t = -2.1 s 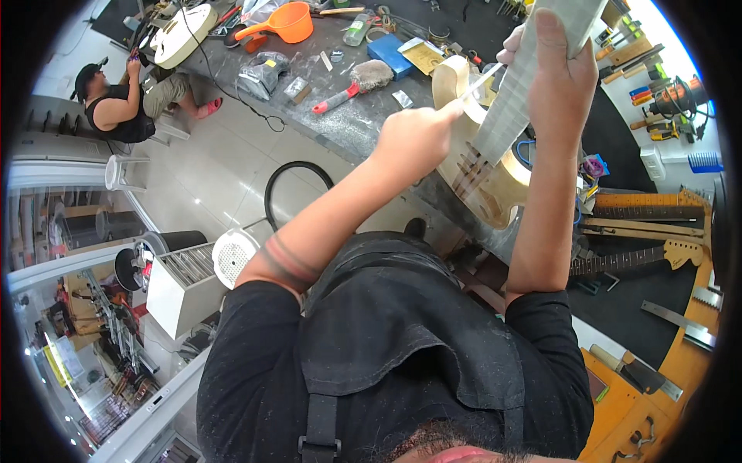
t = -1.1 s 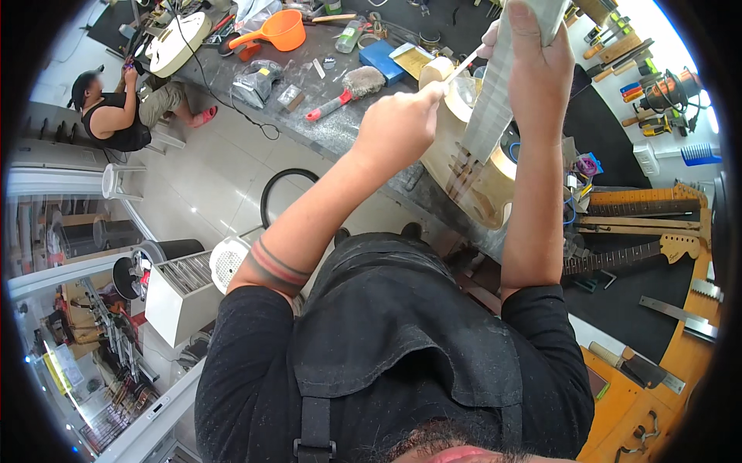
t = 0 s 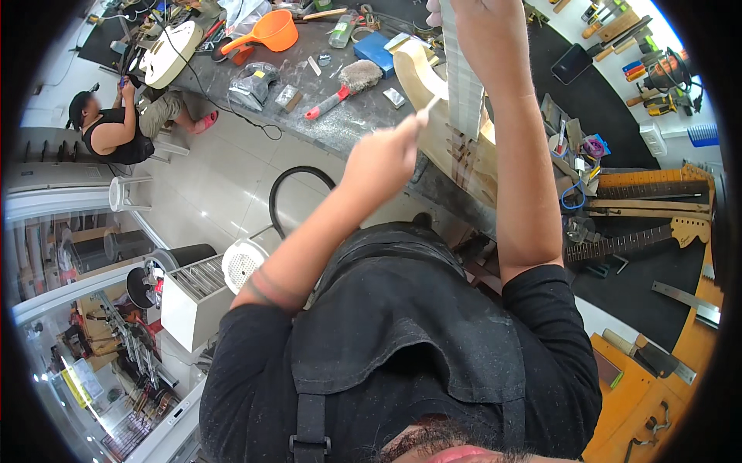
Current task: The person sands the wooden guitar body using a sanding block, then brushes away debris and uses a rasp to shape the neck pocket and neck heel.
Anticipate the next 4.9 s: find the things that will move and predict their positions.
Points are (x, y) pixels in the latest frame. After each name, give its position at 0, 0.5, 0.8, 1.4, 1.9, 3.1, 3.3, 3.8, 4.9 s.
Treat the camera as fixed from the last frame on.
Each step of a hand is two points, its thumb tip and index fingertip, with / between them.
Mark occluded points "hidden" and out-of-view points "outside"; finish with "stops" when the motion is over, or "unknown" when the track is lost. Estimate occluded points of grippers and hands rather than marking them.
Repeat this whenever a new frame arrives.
unfinished wooden guitar with taped neck: (466, 125) (465, 131) (466, 146) (475, 159) (482, 162) (486, 150) (484, 143) (476, 141) (483, 141)
round file with wooden handle: (429, 106) (437, 133) (470, 127) (477, 148) (495, 131) (484, 139) (488, 135) (474, 109) (476, 114)
left hand: (408, 136)/(416, 121) (419, 154)/(432, 143) (442, 163)/(453, 152) (447, 190)/(462, 171) (469, 169)/(480, 156) (452, 178)/(472, 152) (451, 180)/(472, 152) (445, 152)/(461, 129) (447, 157)/(459, 137)
right hand: outside outside (564, 25)/(542, 26) (635, 98)/(603, 70) (651, 134)/(616, 84) (642, 93)/(609, 66) (617, 65)/(596, 51) (587, 33)/(567, 26) (590, 30)/(575, 36)

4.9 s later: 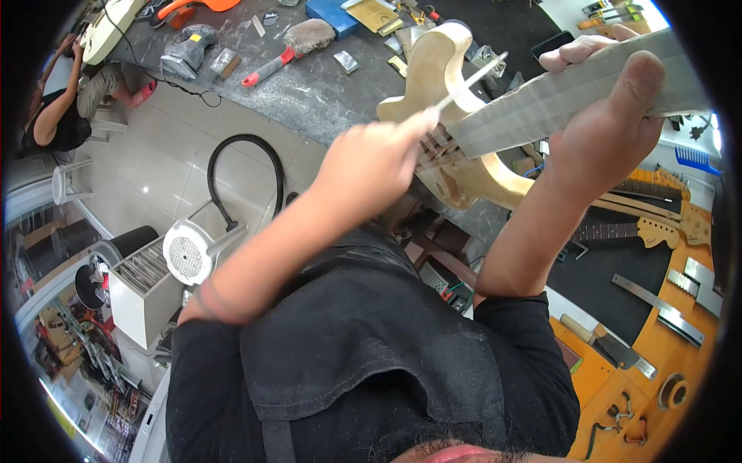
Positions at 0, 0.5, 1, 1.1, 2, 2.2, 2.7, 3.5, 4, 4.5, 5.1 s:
unfinished wooden guitar with taped neck: (470, 137) (477, 137) (477, 136) (475, 138) (466, 150) (464, 149) (463, 144) (487, 143) (524, 163) (526, 169) (495, 164)
round file with wooden handle: (454, 95) (469, 73) (470, 71) (470, 80) (452, 147) (468, 114) (474, 89) (472, 74) (286, 102) (326, 63) (316, 75)
left hand: (413, 142)/(430, 119) (423, 123)/(440, 100) (436, 106)/(446, 83) (443, 104)/(444, 82) (409, 185)/(426, 171) (425, 157)/(441, 140) (433, 138)/(452, 115) (417, 123)/(442, 96) (279, 135)/(281, 137) (299, 74)/(303, 64) (452, 64)/(472, 40)
right hand: (650, 55)/(612, 42) (654, 58)/(614, 39) (650, 54)/(607, 38) (657, 71)/(614, 43) (683, 146)/(639, 92) (681, 148)/(636, 88) (677, 126)/(635, 73) (664, 87)/(621, 52) (662, 113)/(630, 78) (623, 114)/(633, 110) (622, 144)/(637, 152)

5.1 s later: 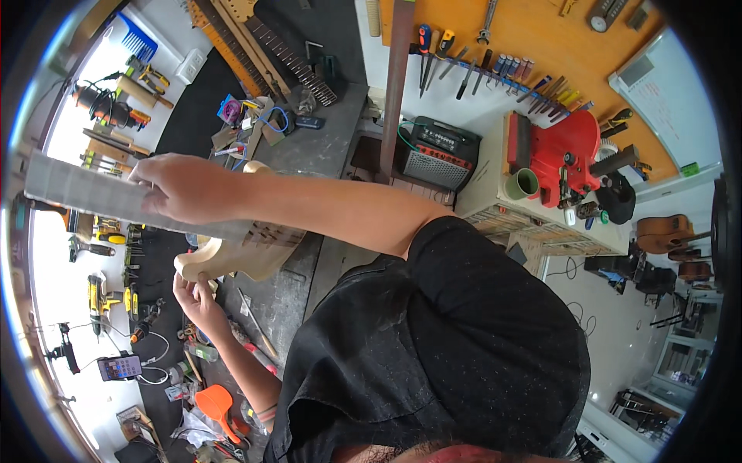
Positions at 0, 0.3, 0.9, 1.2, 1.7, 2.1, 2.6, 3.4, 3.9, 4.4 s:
unfinished wooden guitar with taped neck: (234, 229) (231, 237) (230, 235) (232, 227) (225, 228) (219, 240) (208, 249) (212, 249) (218, 263) (215, 272)
rasp with yellow and black handle: (437, 60) (437, 60) (437, 60) (446, 75) (310, 288) (269, 310) (269, 310) (282, 343) (258, 263) (225, 253)
left hand: (198, 275)/(180, 265) (190, 278)/(178, 271) (188, 272)/(172, 265) (191, 260)/(175, 253) (192, 253)/(173, 246) (193, 259)/(176, 252) (233, 305)/(232, 308) (303, 353)/(283, 353) (293, 292)/(271, 284) (263, 273)/(250, 267)
right hand: (148, 210)/(144, 185) (312, 82)/(314, 61) (443, 35)/(455, 30) (453, 53)/(457, 49) (309, 277)/(312, 283) (300, 272)/(288, 271) (153, 200)/(152, 193) (131, 193)/(136, 197) (127, 207)/(138, 211) (132, 217)/(148, 221)

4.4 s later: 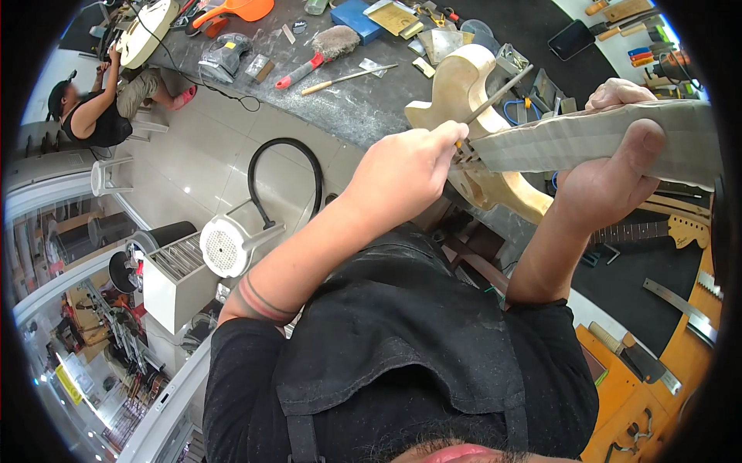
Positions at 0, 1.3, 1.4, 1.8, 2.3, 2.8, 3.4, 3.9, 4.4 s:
unfinished wooden guitar with taped neck: (492, 152) (498, 147) (494, 149) (492, 154) (492, 151) (492, 147) (484, 142) (485, 138) (490, 135)
rasp with yellow and black handle: (478, 112) (470, 146) (468, 124) (475, 100) (486, 118) (484, 126) (476, 102) (483, 103) (466, 137)
left hand: (439, 162)/(450, 143) (442, 178)/(453, 159) (441, 159)/(450, 141) (445, 145)/(453, 124) (460, 152)/(462, 135) (439, 171)/(451, 151) (443, 149)/(454, 131) (449, 146)/(459, 132) (437, 175)/(450, 157)
right hand: (659, 132)/(608, 91) (654, 100)/(610, 73) (652, 100)/(609, 71) (647, 96)/(607, 68) (645, 88)/(611, 65) (649, 94)/(611, 66) (650, 85)/(607, 64) (640, 68)/(601, 47) (643, 69)/(608, 48)

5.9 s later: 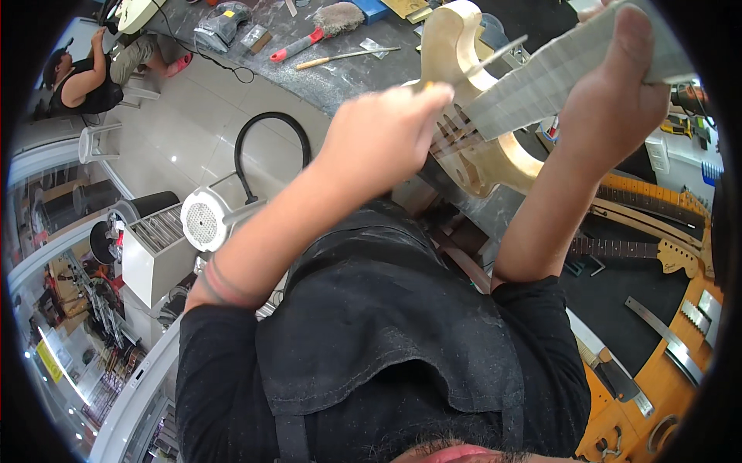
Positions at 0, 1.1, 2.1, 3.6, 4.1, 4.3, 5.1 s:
unfinished wooden guitar with taped neck: (485, 118) (478, 94) (467, 95) (396, 95) (413, 105) (398, 104) (410, 104)
rasp with yellow and black handle: (470, 73) (456, 28) (424, 87) (269, 131) (295, 134) (311, 132) (358, 127)
left hand: (423, 117)/(442, 97) (414, 72)/(429, 54) (403, 122)/(410, 106) (271, 165)/(270, 151) (288, 166)/(290, 152) (304, 158)/(309, 145) (345, 147)/(357, 137)

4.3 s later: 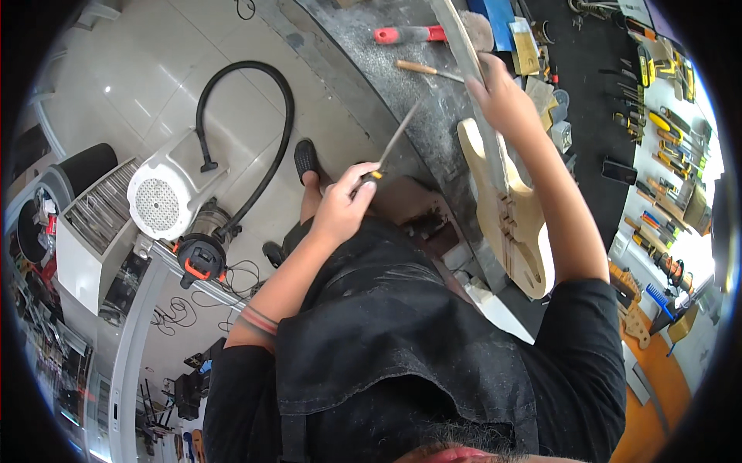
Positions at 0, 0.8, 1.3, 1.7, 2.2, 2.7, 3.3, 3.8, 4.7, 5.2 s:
rasp with yellow and black handle: (385, 155) (449, 178) (466, 158) (473, 148) (478, 153) (467, 166) (466, 170) (480, 137) (464, 164) (470, 135)
left hand: (371, 186)/(375, 168) (433, 197)/(442, 186) (452, 178)/(459, 170) (457, 175)/(464, 166) (460, 180)/(466, 172) (451, 184)/(458, 178) (451, 188)/(458, 181) (463, 167)/(469, 161) (447, 184)/(455, 173) (449, 166)/(460, 154)
right hand: (475, 89)/(488, 73) (556, 170)/(548, 182) (560, 173)/(551, 190) stops

